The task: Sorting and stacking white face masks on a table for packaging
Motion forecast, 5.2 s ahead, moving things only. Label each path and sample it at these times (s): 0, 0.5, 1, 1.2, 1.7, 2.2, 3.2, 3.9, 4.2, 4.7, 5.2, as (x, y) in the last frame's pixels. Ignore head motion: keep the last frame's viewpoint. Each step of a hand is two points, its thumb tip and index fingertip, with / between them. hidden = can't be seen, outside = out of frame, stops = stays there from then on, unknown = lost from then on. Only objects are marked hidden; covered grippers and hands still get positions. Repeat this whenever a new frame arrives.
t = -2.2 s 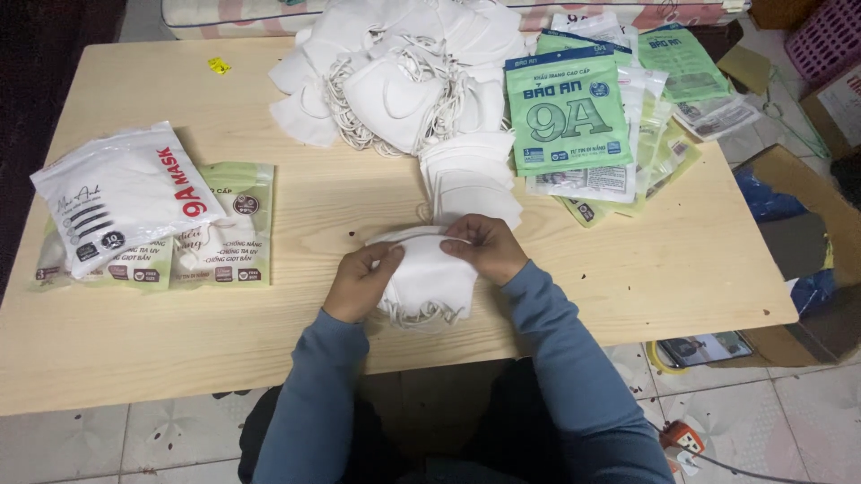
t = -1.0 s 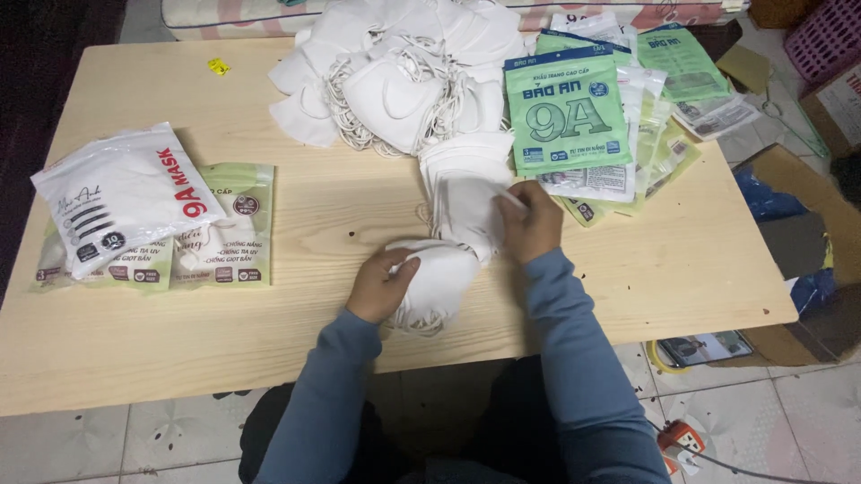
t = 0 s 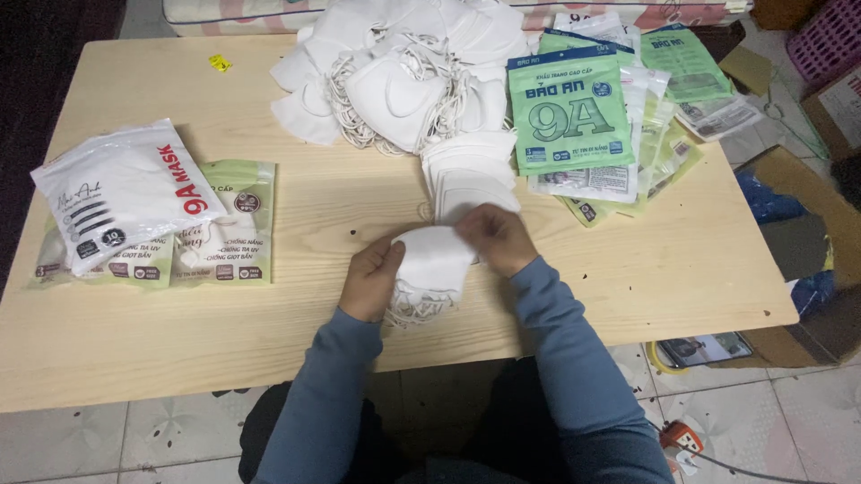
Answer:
stack of white face masks: (428, 273) (419, 273) (422, 277) (429, 271) (232, 245) (266, 248) (432, 278) (433, 284) (436, 284) (429, 271) (420, 271)
white folded face mask: (474, 194) (471, 218) (448, 251) (434, 259) hidden hidden hidden hidden hidden hidden hidden
white folded face mask: hidden hidden hidden hidden (480, 204) (480, 204) (481, 220) (448, 274) (443, 280) (432, 264) hidden
left hand: (402, 239)/(411, 233) (390, 237)/(399, 230) (392, 235)/(402, 226) (402, 238)/(410, 228) (235, 235)/(268, 185) (266, 237)/(287, 193) (412, 249)/(417, 237) (411, 242)/(413, 232) (418, 251)/(420, 239) (407, 254)/(403, 215) (394, 255)/(412, 245)
right hand: (460, 220)/(461, 217) (493, 215)/(500, 199) (466, 224)/(470, 214) (454, 231)/(459, 225) (417, 236)/(420, 214) (407, 285)/(402, 253) (496, 209)/(500, 198) (447, 245)/(450, 235) (437, 249)/(441, 237) (438, 251)/(443, 232) (500, 225)/(521, 192)

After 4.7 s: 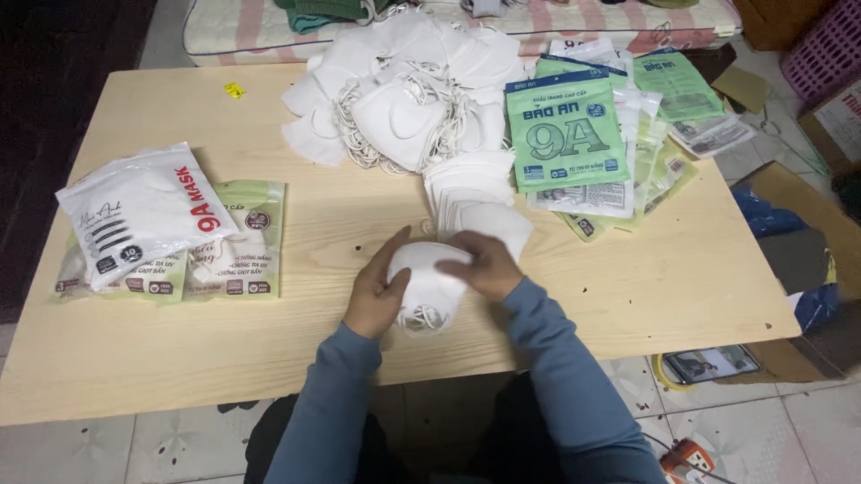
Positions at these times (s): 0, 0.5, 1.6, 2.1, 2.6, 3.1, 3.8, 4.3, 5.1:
stack of white face masks: (428, 284) (419, 284) (416, 282) (397, 269) (392, 263) (417, 287) (401, 270) stops
white folded face mask: (492, 225) (485, 233) (422, 279) hidden hidden hidden hidden hidden hidden
white folded face mask: hidden hidden (487, 224) (475, 232) (481, 233) (428, 281) hidden hidden hidden
white folded face mask: hidden hidden hidden hidden hidden (470, 224) (470, 224) (466, 231) (467, 249)
left hand: (406, 268)/(403, 230) (395, 269)/(411, 259) (392, 260)/(399, 260) (364, 254)/(370, 252) (368, 253)/(373, 250) (388, 256)/(396, 257) (376, 257)/(380, 252) stops
right hand: (436, 265)/(442, 246) (497, 240)/(517, 208) (440, 251)/(442, 244) (488, 240)/(502, 216) (492, 229)/(503, 210) (439, 271)/(443, 256) (480, 233)/(485, 209) (482, 241)/(494, 210) (493, 221)/(497, 212)

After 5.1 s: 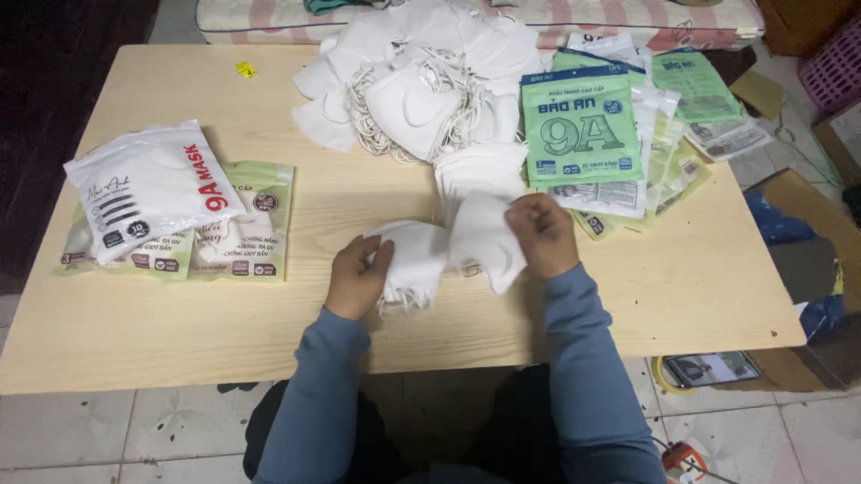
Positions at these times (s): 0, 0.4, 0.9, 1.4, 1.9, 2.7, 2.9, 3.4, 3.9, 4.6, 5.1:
stack of white face masks: (410, 262) (431, 282) (439, 286) (443, 289) (447, 291) (440, 286) (416, 265) (392, 267) (431, 270) (436, 280) (437, 292)
white folded face mask: (484, 239) (445, 278) (448, 277) hidden hidden hidden hidden hidden hidden hidden hidden
white folded face mask: hidden (482, 215) (482, 215) (502, 227) (557, 239) (488, 277) hidden hidden hidden hidden hidden
white folded face mask: hidden hidden hidden hidden hidden (505, 221) (497, 224) (480, 233) (500, 214) (442, 269) hidden
left hand: (386, 243)/(393, 240) (413, 251)/(405, 250) (411, 257)/(415, 258) (417, 264)/(421, 261) (428, 259)/(421, 255) (421, 254)/(425, 249) (371, 252)/(377, 245) (358, 244)/(366, 235) (396, 244)/(402, 228) (416, 253)/(423, 240) (420, 246)/(425, 236)
right hand: (507, 213)/(512, 204) (460, 249)/(459, 239) (490, 233)/(503, 202) (494, 220)/(499, 209) (515, 210)/(522, 202) (458, 251)/(459, 243) (491, 216)/(494, 211) (492, 241)/(513, 207) (535, 203)/(541, 198) (453, 247)/(461, 222) (437, 257)/(422, 239)

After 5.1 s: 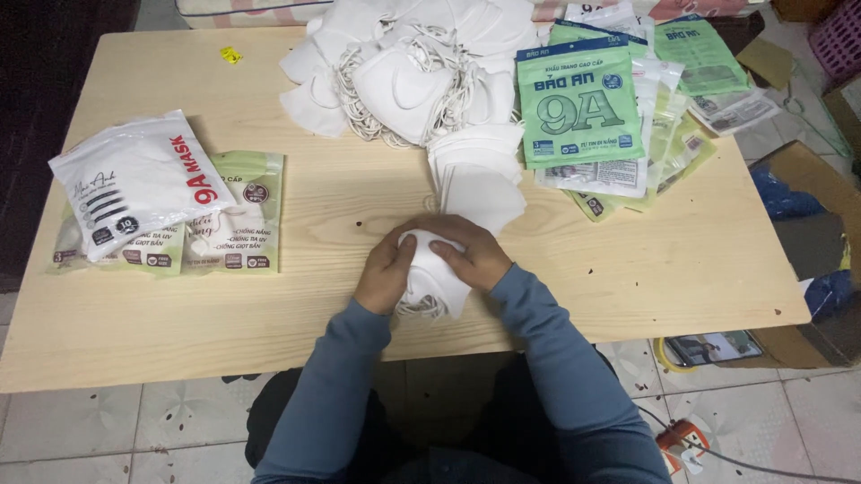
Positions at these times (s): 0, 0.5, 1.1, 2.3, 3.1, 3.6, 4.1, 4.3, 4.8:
stack of white face masks: (430, 276) (341, 221) (354, 212) (430, 265) (403, 250) (397, 249) (427, 268) (417, 257) (406, 251)
white folded face mask: (486, 198) (486, 198) (486, 198) (486, 198) (472, 208) (459, 232) (432, 259) hidden hidden
left hand: (411, 229)/(417, 218) (303, 213)/(297, 191) (320, 212)/(302, 190) (404, 235)/(409, 232) (376, 224)/(385, 221) (373, 223)/(381, 221) (404, 238)/(409, 234) (391, 231)/(394, 229) (381, 230)/(387, 226)
right hand: (429, 239)/(413, 222) (423, 257)/(423, 230) (414, 275)/(415, 243) (447, 247)/(450, 233) (489, 214)/(505, 181) (470, 218)/(477, 205) (441, 246)/(445, 233) (475, 209)/(474, 198) (491, 216)/(506, 184)

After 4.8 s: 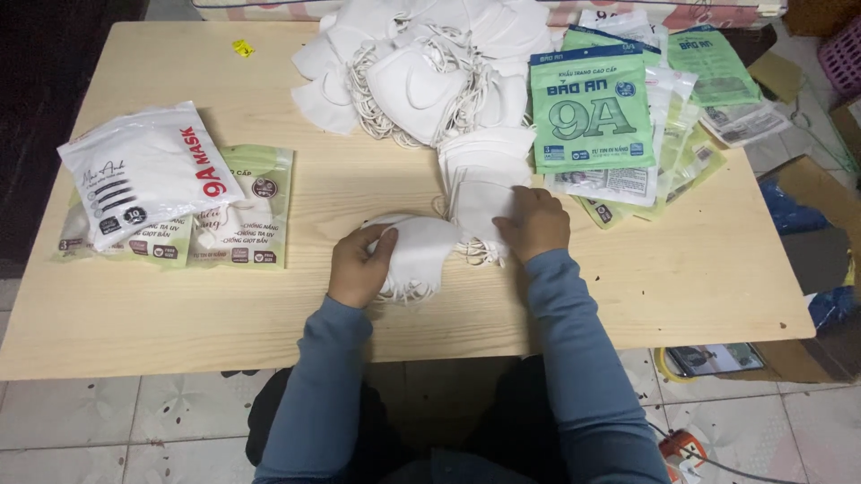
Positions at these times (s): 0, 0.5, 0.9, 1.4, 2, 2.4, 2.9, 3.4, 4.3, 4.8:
stack of white face masks: (416, 253) (406, 250) (434, 267) (438, 275) (430, 262) (429, 270) (439, 264) (436, 263) (425, 266) (436, 265)
white folded face mask: (482, 211) (484, 210) (441, 257) hidden hidden hidden hidden hidden hidden hidden
white folded face mask: hidden hidden (492, 195) (479, 208) (490, 199) (460, 250) (447, 255) hidden hidden hidden
white folded face mask: hidden hidden hidden hidden hidden hidden (478, 194) (481, 213) (492, 259) (443, 259)
left hand: (391, 231)/(396, 227) (384, 226)/(387, 223) (407, 233)/(413, 233) (417, 242)/(420, 239) (407, 232)/(409, 225) (415, 229)/(419, 226) (413, 230)/(416, 228) (406, 230)/(412, 224) (404, 227)/(413, 221) (415, 231)/(423, 225)
right hand: (499, 220)/(516, 189) (516, 195)/(525, 188) (459, 235)/(465, 227) (496, 223)/(513, 190) (532, 185)/(539, 182) (490, 217)/(487, 209) (488, 205)/(487, 200) (500, 216)/(510, 198) (489, 236)/(493, 224) (458, 234)/(463, 230)

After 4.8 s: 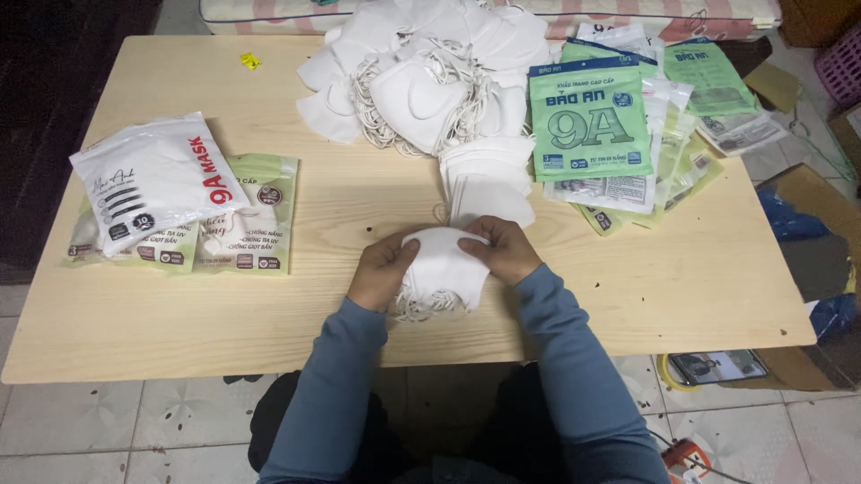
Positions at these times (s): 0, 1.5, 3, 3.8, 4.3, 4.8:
white folded face mask: (494, 202) (485, 210) (446, 265) hidden hidden hidden
white folded face mask: hidden hidden (494, 202) (482, 208) (479, 236) (445, 262)
right hand: (460, 241)/(465, 237) (502, 217)/(520, 185) (458, 246)/(460, 240) (499, 221)/(515, 200) (491, 228)/(493, 220) (455, 251)/(465, 250)

